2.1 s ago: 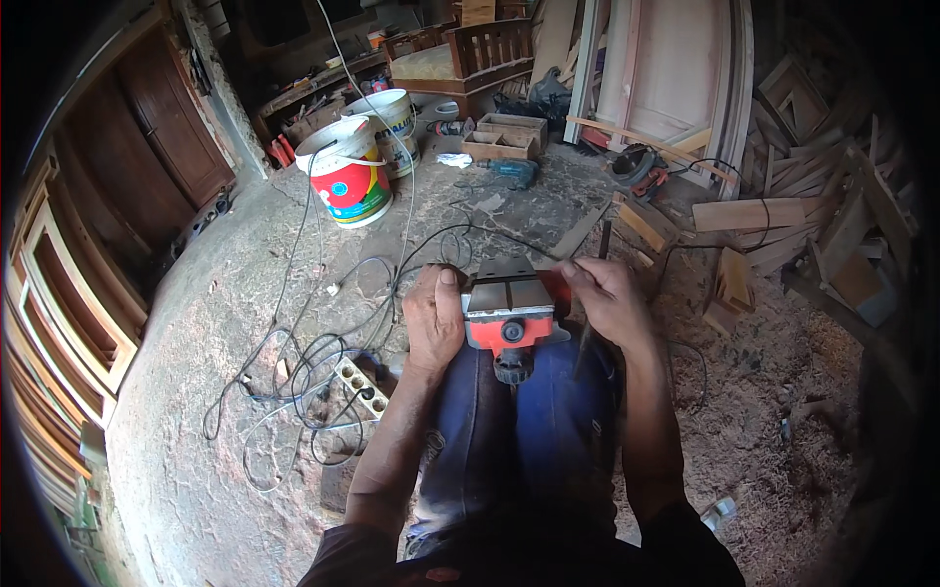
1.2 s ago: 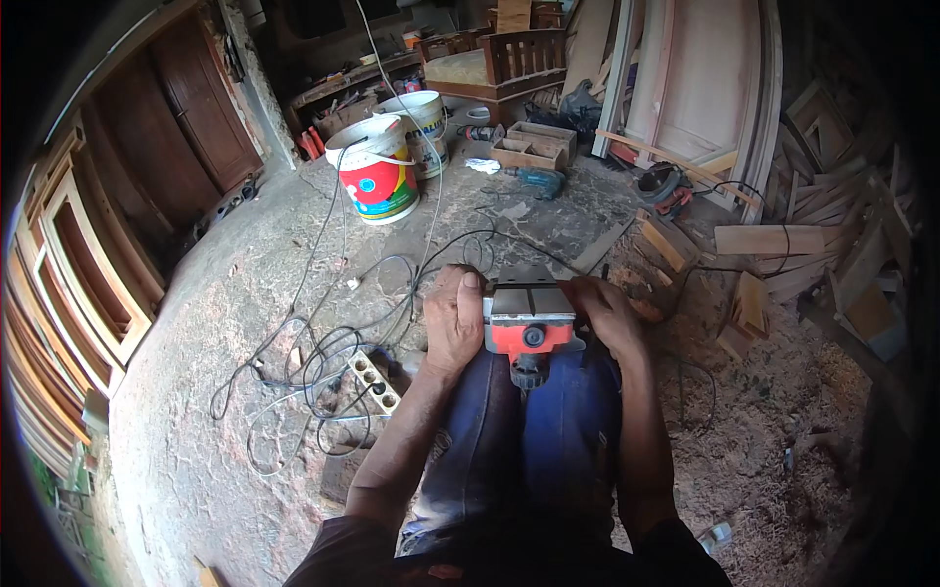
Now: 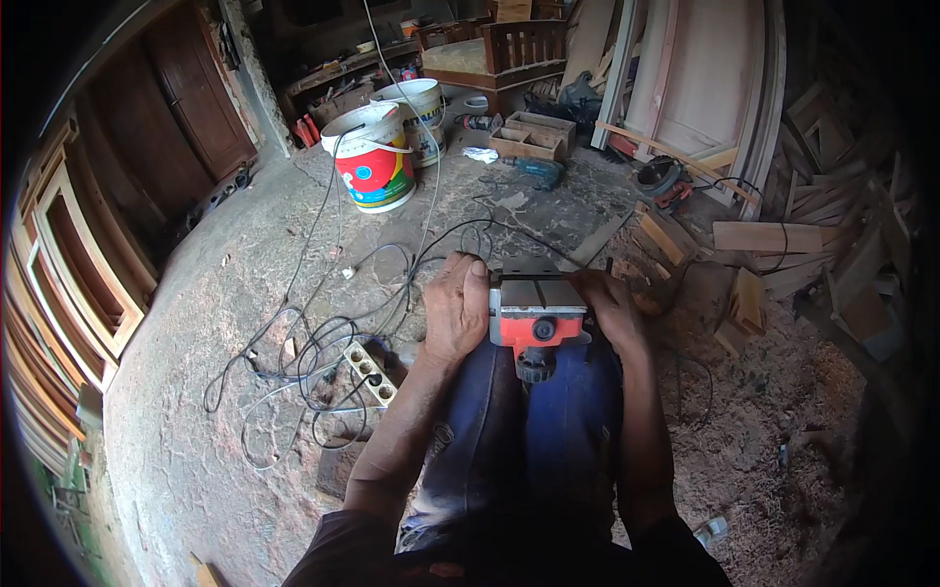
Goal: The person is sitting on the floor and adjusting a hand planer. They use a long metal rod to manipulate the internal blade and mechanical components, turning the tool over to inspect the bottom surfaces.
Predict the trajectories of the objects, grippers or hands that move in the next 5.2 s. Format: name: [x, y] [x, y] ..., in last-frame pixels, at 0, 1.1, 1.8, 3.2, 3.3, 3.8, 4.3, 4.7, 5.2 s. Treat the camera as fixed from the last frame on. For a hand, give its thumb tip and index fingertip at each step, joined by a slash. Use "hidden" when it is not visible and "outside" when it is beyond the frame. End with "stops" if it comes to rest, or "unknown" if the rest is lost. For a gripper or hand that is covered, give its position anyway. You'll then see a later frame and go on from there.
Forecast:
red electric hand planer: [538, 311] [530, 296] [489, 312] [499, 326] stops
long metal T-handle wrench: hidden hidden [675, 318] [553, 344] [553, 343] [551, 327] [553, 334] [561, 339] [559, 345]
left hand: [476, 261]/[481, 281] [509, 248]/[530, 260] [471, 292]/[467, 278] [480, 336]/[475, 303] stops
right hand: [587, 276]/[570, 283] [593, 304]/[605, 276] [693, 295]/[694, 280] [596, 358]/[577, 344] [594, 356]/[575, 343] [589, 331]/[573, 321] [586, 344]/[573, 328] [604, 353]/[582, 338] [598, 355]/[581, 344]

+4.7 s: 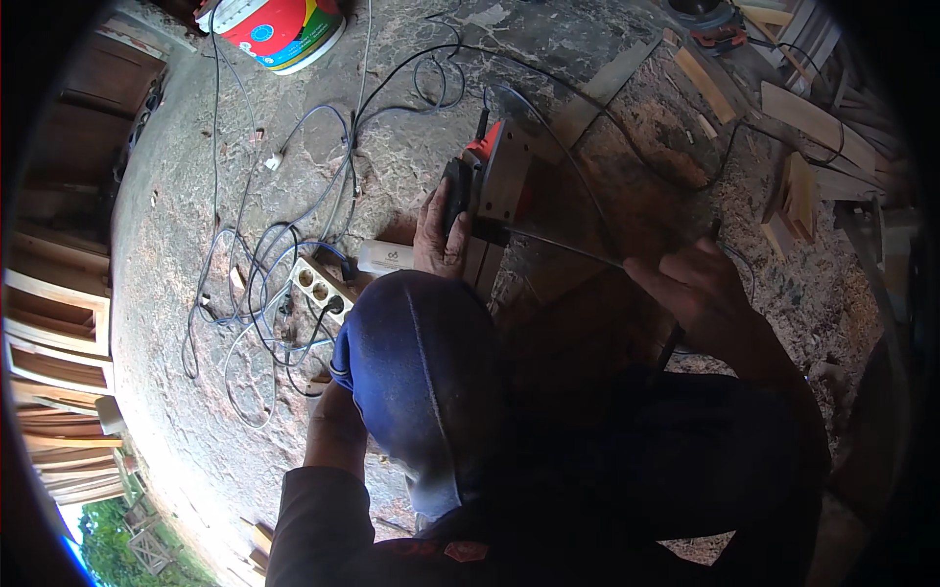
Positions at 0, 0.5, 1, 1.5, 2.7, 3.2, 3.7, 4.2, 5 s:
red electric hand planer: [491, 205] [493, 206] [492, 207] [493, 208] [492, 207] [489, 208] [492, 207] [484, 207] [584, 88]
long metal T-handle wrench: [598, 257] [595, 266] [598, 259] [596, 258] [601, 269] [599, 250] [604, 251] [689, 286] hidden
left hand: [466, 217]/[447, 182] [466, 217]/[448, 183] [466, 219]/[447, 184] [466, 219]/[448, 184] [463, 216]/[445, 185] [463, 216]/[444, 186] [461, 216]/[442, 188] [470, 199]/[434, 161] outside/[461, 12]
right hand: [662, 287]/[635, 265] [653, 290]/[631, 273] [661, 282]/[634, 265] [641, 278]/[631, 257] [655, 300]/[637, 278] [662, 264]/[641, 254] [650, 270]/[639, 258] [688, 281]/[678, 259] [667, 38]/[654, 18]

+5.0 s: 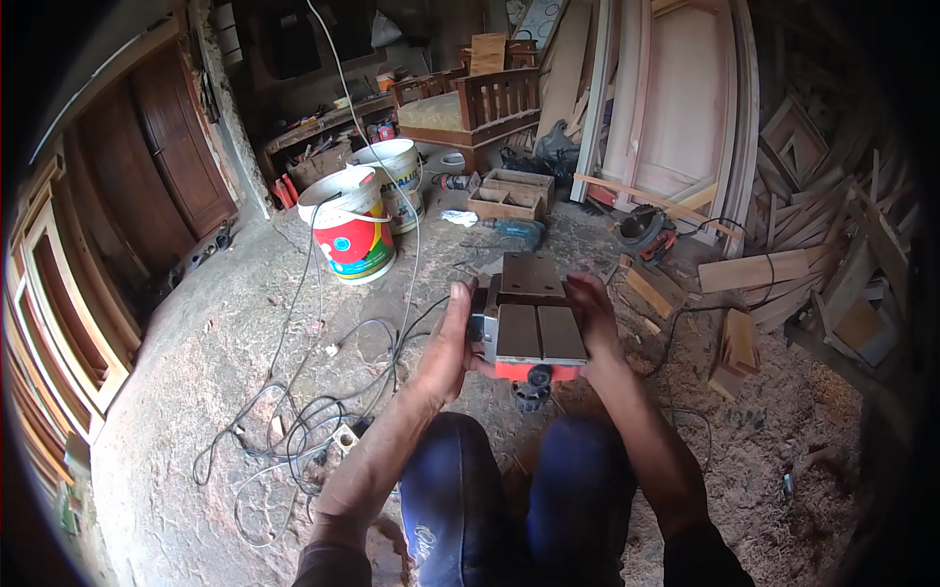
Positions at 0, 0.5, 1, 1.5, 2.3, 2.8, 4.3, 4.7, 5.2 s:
red electric hand planer: [530, 323] [518, 397] [520, 401] [522, 404] [520, 404] [520, 401] [517, 400] [523, 409] [524, 409]
left hand: [464, 289]/[481, 288] [450, 385]/[452, 355] [453, 379]/[466, 369] [455, 377]/[469, 375] [459, 381]/[467, 382] [455, 377]/[464, 376] [456, 378]/[466, 376] [457, 391]/[465, 383] [460, 392]/[468, 387]
right hand: [571, 287]/[570, 275] [552, 355]/[548, 347] [550, 361]/[547, 359] [557, 362]/[547, 361] [554, 361]/[547, 360] [555, 362]/[547, 361] [553, 360]/[546, 359] [560, 363]/[552, 356] [561, 362]/[553, 358]

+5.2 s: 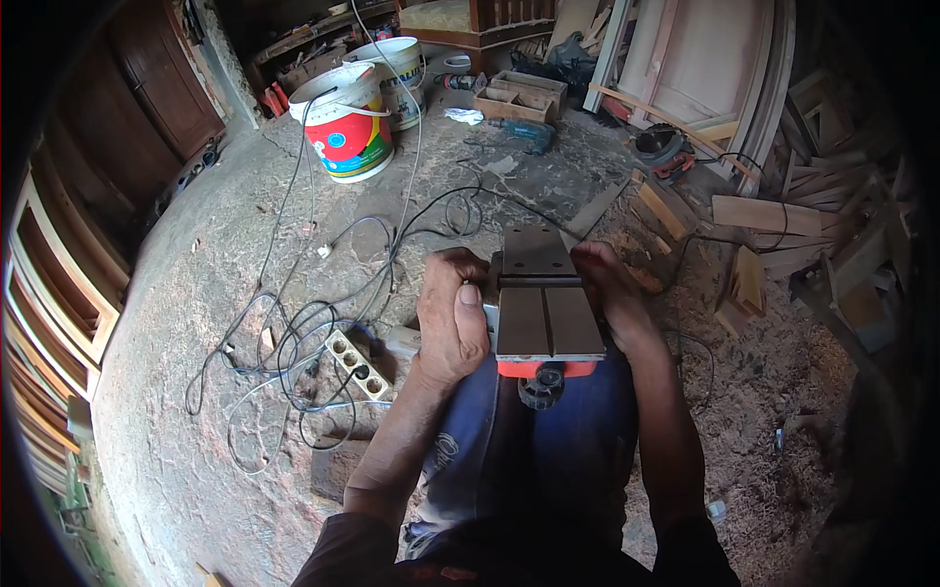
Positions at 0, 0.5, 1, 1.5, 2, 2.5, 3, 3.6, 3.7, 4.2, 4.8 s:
red electric hand planer: [542, 308] [545, 307] [547, 304] [540, 299] [539, 296] [536, 299] [519, 295] [529, 298] [531, 298] [524, 297] [496, 280]
left hand: [474, 282]/[481, 277] [473, 276]/[482, 270] [473, 265]/[482, 261] [473, 263]/[478, 258] unknown
right hand: [582, 259]/[572, 255] [580, 257]/[571, 252] [579, 258]/[570, 251] [577, 255]/[567, 251] [574, 257]/[567, 248] [571, 258]/[565, 250] [570, 256]/[558, 252] [575, 257]/[562, 255] [576, 258]/[563, 254] [575, 255]/[565, 249] [528, 248]/[521, 233]

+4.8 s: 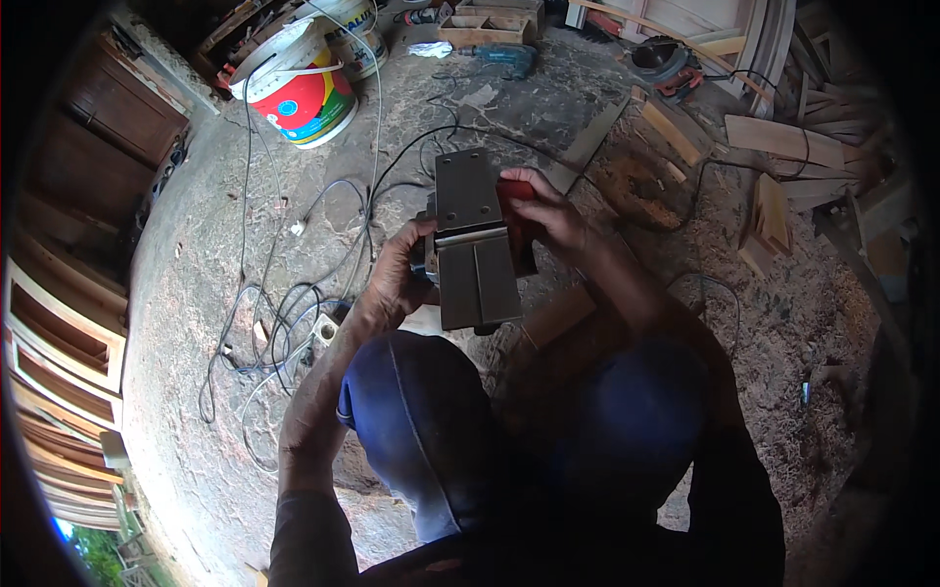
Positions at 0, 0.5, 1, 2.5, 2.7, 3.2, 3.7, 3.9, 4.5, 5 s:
red electric hand planer: [474, 242] [467, 289] [476, 299] [484, 293] [484, 291] [485, 290] [486, 291] [484, 291] [489, 308] [488, 310]
long metal T-handle wrench: hidden hidden hidden [569, 203] [564, 208] [574, 210] [583, 214] [582, 217] [556, 223] [546, 224]
left hand: [426, 220]/[443, 217] [454, 286]/[424, 262] [466, 297]/[437, 277] [518, 335]/[514, 318] [519, 336]/[512, 317] [518, 339]/[514, 317] [518, 339]/[513, 319] [517, 337]/[512, 316] [471, 266]/[472, 266] [468, 272]/[468, 272]
right hand: [509, 198]/[499, 179] [489, 253]/[484, 242] [691, 299]/[699, 297] [553, 115]/[588, 132] [547, 125]/[580, 141] [561, 134]/[592, 157] [577, 139]/[602, 162] [582, 141]/[600, 163] [552, 138]/[576, 145] [546, 135]/[574, 142]

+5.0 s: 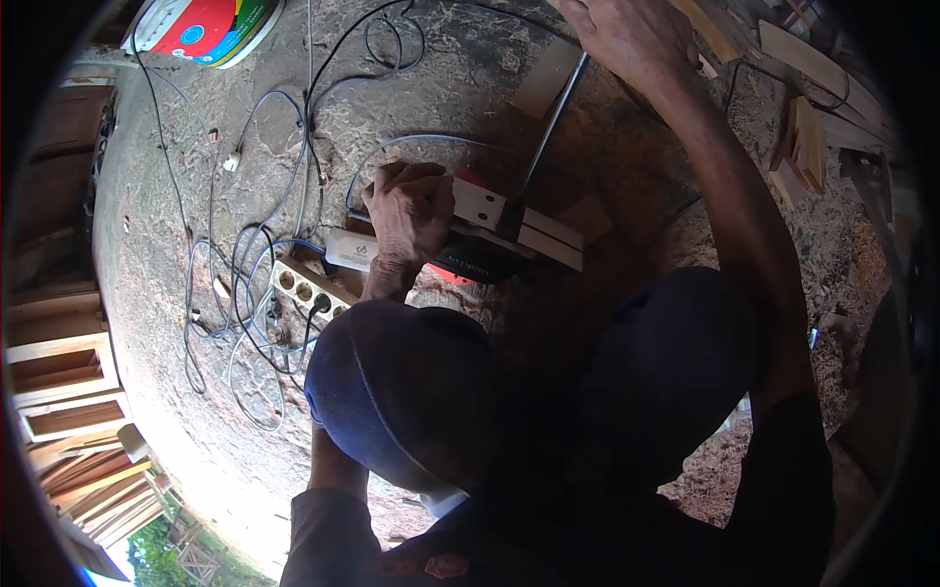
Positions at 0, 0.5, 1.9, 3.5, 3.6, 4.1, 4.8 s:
long metal T-handle wrench: [557, 117] [553, 113] [568, 121] [594, 124] [596, 123] [561, 125] [552, 122]
left hand: [452, 184]/[452, 182] [446, 190]/[446, 186] [489, 270]/[476, 229] [521, 269]/[507, 246] [521, 271]/[506, 247] [459, 201]/[448, 189] [442, 213]/[441, 198]
right hand: [568, 3]/[608, 18] outside/[596, 13] [559, 25]/[593, 31] [599, 21]/[650, 53] [600, 22]/[641, 57] [551, 4]/[596, 18] [535, 4]/[575, 12]

